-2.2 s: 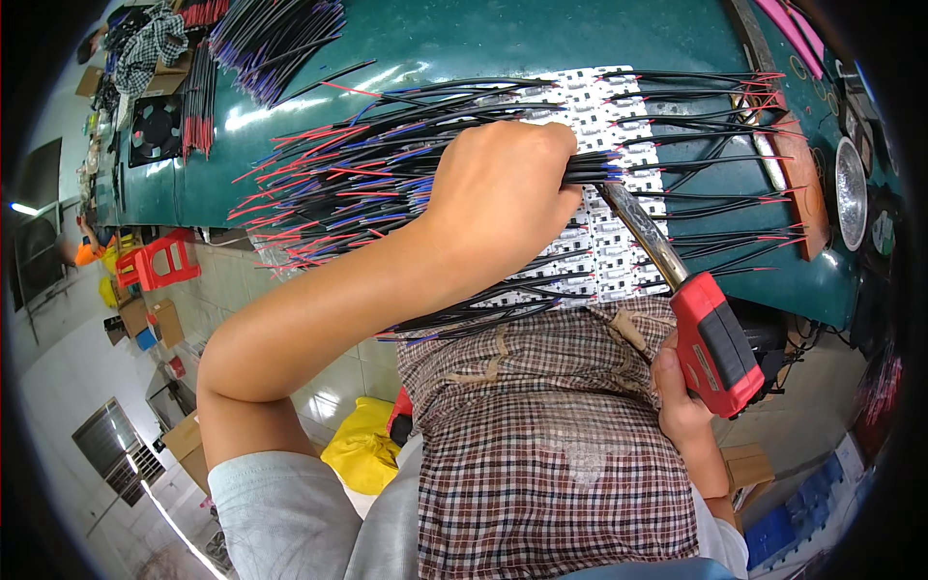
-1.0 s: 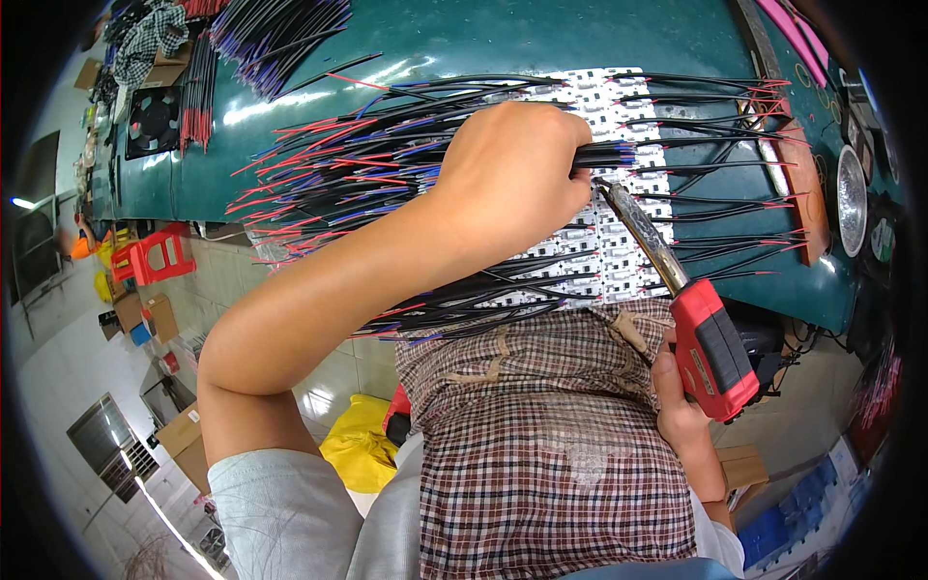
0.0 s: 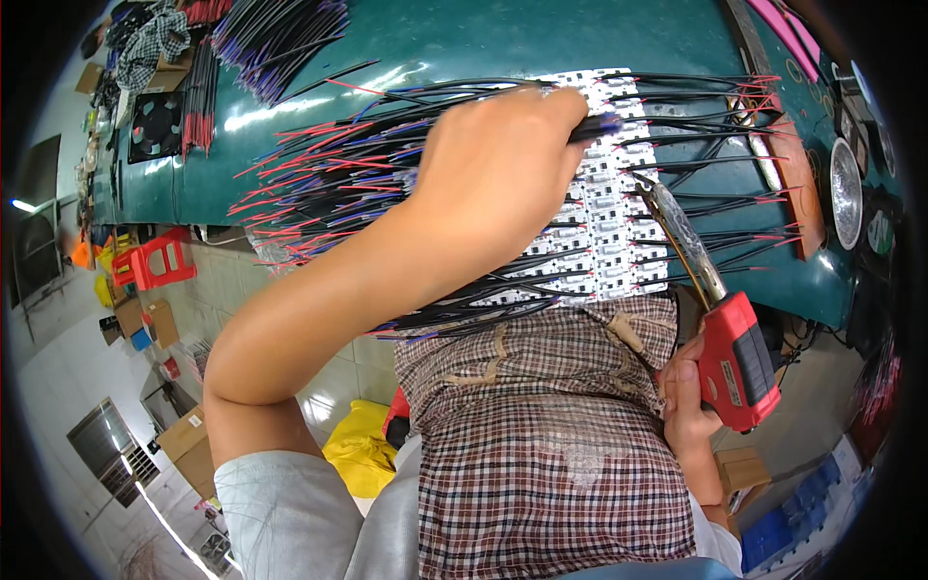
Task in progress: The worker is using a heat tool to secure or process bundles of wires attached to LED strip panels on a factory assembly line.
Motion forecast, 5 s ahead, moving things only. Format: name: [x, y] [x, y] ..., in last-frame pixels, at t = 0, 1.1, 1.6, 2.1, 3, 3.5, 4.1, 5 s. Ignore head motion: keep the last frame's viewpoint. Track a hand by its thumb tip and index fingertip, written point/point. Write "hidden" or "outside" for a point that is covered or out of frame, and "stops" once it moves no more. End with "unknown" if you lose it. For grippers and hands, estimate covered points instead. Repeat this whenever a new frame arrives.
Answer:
red soldering gun: [729, 332] [691, 328] [701, 335] [699, 331] [701, 327] [711, 337] [726, 336] [695, 340]
handful of black wires with blue tips: [583, 130] [585, 189] [588, 184] [589, 177] [595, 180] [599, 181] [585, 138] [583, 200]
left hand: [581, 138]/[560, 127] [570, 205]/[551, 186] [570, 200]/[553, 185] [576, 192]/[560, 177] [572, 198]/[557, 181] [574, 196]/[557, 183] [584, 154]/[555, 150] [579, 213]/[550, 207]
right hand: [677, 365]/[683, 343] [646, 364]/[654, 346] [651, 373]/[660, 348] [650, 371]/[655, 350] [652, 364]/[659, 346] [656, 367]/[661, 351] [674, 365]/[692, 326] [645, 378]/[653, 356]

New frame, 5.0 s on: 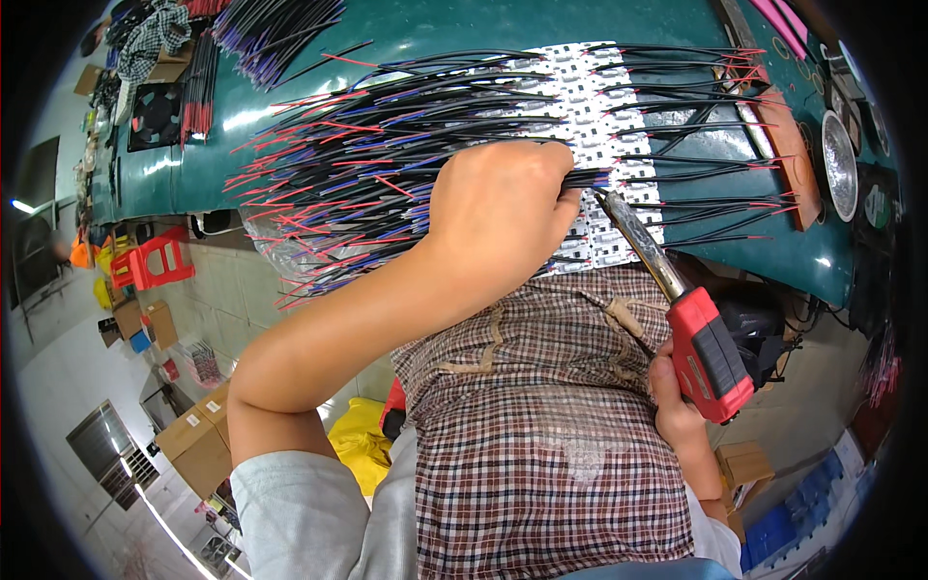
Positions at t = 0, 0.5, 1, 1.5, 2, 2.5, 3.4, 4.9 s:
red soldering gun: [696, 326] [686, 320] [698, 325] [693, 321] [827, 394] [794, 378] [705, 337] [693, 334]
handful of black wires with blue tips: [576, 180] [582, 176] [581, 173] [583, 171] [596, 178] [611, 148] [587, 192] [598, 195]
left hand: [572, 193]/[543, 187] [571, 190]/[544, 186] [568, 186]/[542, 182] [565, 187]/[544, 183] [573, 189]/[551, 186] [577, 163]/[557, 159] [574, 208]/[555, 199] [576, 209]/[559, 200]
right hand: [646, 367]/[653, 344] [642, 357]/[650, 340] [653, 360]/[661, 342] [647, 361]/[653, 343] [803, 410]/[803, 396] unknown

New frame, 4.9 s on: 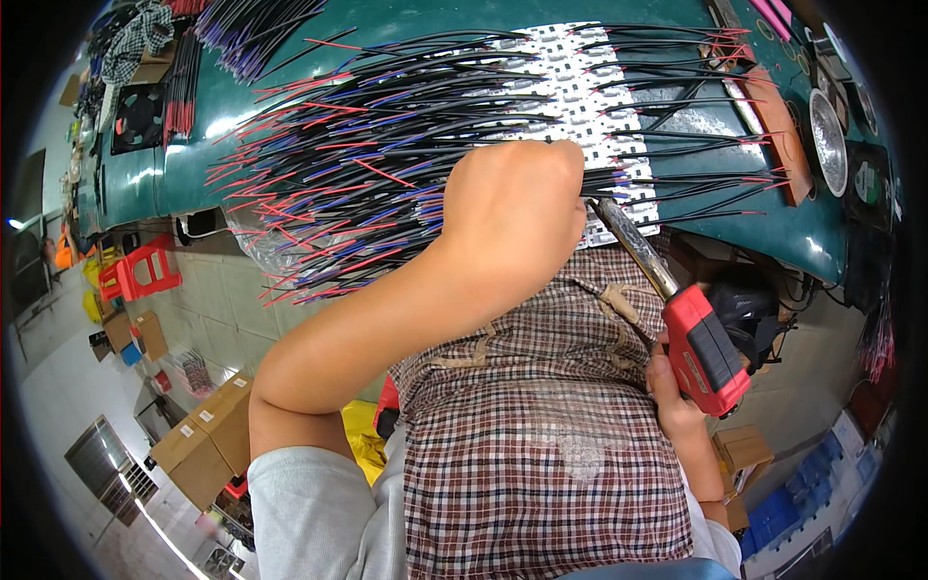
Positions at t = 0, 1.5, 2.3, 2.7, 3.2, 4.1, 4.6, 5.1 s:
red soldering gun: [692, 323] [721, 353] [691, 332] [689, 333] [695, 339] [706, 348] [712, 347] [702, 361]
handful of black wires with blue tips: [590, 183] [577, 187] [584, 208] [593, 209] [584, 200] [596, 207] [580, 183] [579, 225]
left hand: [568, 198]/[549, 189] [568, 208]/[561, 190] [568, 223]/[552, 219] [570, 226]/[556, 220] [565, 217]/[546, 212] [567, 225]/[556, 216] [565, 206]/[559, 191] [573, 237]/[562, 228]
right hand: [645, 363]/[650, 343] [672, 383]/[674, 377] [647, 373]/[655, 353] [650, 371]/[655, 355] [648, 377]/[656, 359] [655, 381]/[660, 360] [662, 382]/[669, 356] [658, 393]/[664, 374]

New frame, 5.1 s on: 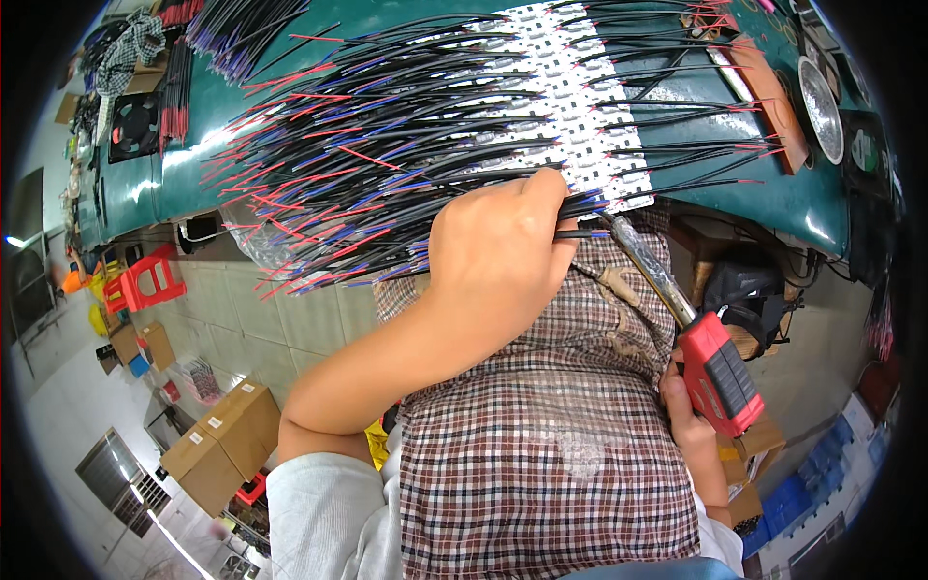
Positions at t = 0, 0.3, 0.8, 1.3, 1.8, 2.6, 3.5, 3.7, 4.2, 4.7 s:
red soldering gun: [708, 347] [698, 336] [689, 330] [698, 337] [692, 326] [745, 327] [796, 323] [794, 319] stops
handful of black wires with blue tips: [571, 207] [578, 208] [580, 204] [583, 200] [581, 193] [578, 194] [598, 229] [587, 235] [491, 219] [478, 231]
left hand: [566, 221]/[554, 211] [572, 221]/[553, 211] [570, 220]/[551, 215] [565, 215]/[550, 210] [561, 213]/[548, 204] [549, 211]/[542, 198] [559, 215]/[569, 167] [551, 224]/[559, 176] [575, 220]/[601, 161] [565, 215]/[571, 146]
right hand: [664, 381]/[669, 361] [659, 373]/[664, 358] [655, 367]/[661, 350] [657, 373]/[663, 359] [655, 364]/[661, 346] [696, 349]/[697, 348] [750, 337]/[752, 317] [750, 333]/[750, 318] [750, 329]/[747, 324] [748, 324]/[749, 318]

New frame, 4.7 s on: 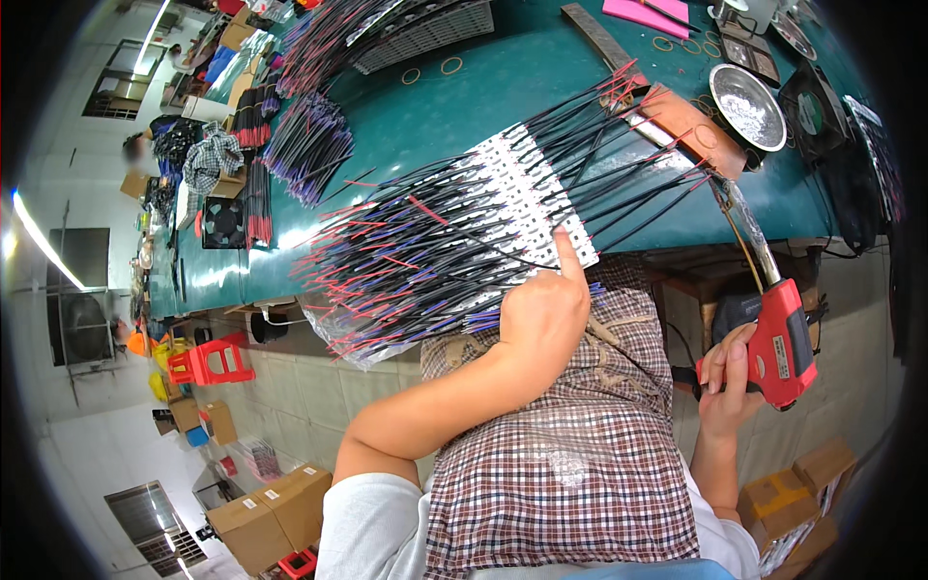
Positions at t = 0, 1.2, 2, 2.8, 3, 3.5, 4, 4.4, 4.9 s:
red soldering gun: [780, 315] [774, 296] [766, 265] [758, 251] [763, 249] [754, 233] [745, 205] [752, 205] [734, 197]
handful of black wires with blue tips: [493, 313] [453, 295] [483, 255] [480, 228] [476, 225] [455, 252] [418, 222] [439, 184] [494, 165]
white LED strip panel with attached wires: [518, 209] [511, 203] [509, 211] [508, 212] [513, 218] [520, 220] [494, 211] stops
left hand: [562, 292]/[554, 236] [536, 258]/[490, 218] [544, 225]/[543, 181] [544, 197]/[538, 176] [535, 189]/[531, 158] [526, 211]/[472, 168] [430, 231]/[391, 201] [505, 138]/[498, 142] [499, 172]/[476, 165]
right hand: [735, 343]/[736, 337] [729, 330]/[734, 319] [722, 304]/[725, 289] [715, 293]/[718, 276] [719, 290]/[723, 276] [711, 278]/[714, 261] [704, 253]/[707, 236] [709, 253]/[713, 235] [695, 250]/[700, 234]

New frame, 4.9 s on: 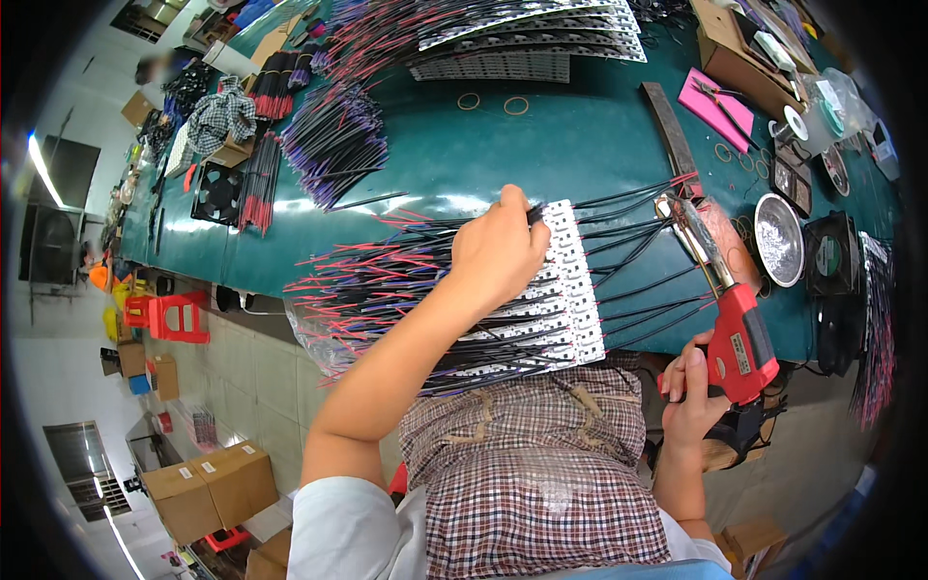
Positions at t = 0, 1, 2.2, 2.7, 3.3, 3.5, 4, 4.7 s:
red soldering gun: [738, 315] [672, 317] [678, 332] [673, 337] [695, 343] [701, 339] [705, 346] [669, 354]
handful of black wires with blue tips: [532, 216] [549, 215] [566, 212] [561, 209] [564, 212] [560, 212] [557, 204] [566, 241]
left hand: [535, 224]/[514, 210] [547, 227]/[534, 225] [551, 229]/[541, 227] [549, 227]/[540, 225] [549, 229]/[540, 226] [552, 227]/[538, 225] [557, 211]/[544, 207] [558, 253]/[540, 250]
right hand: [694, 349]/[701, 336] [641, 363]/[646, 350] [646, 375]/[653, 356] [640, 376]/[646, 357] [652, 384]/[667, 352] [658, 378]/[667, 352] [662, 386]/[668, 368] [631, 396]/[638, 378]

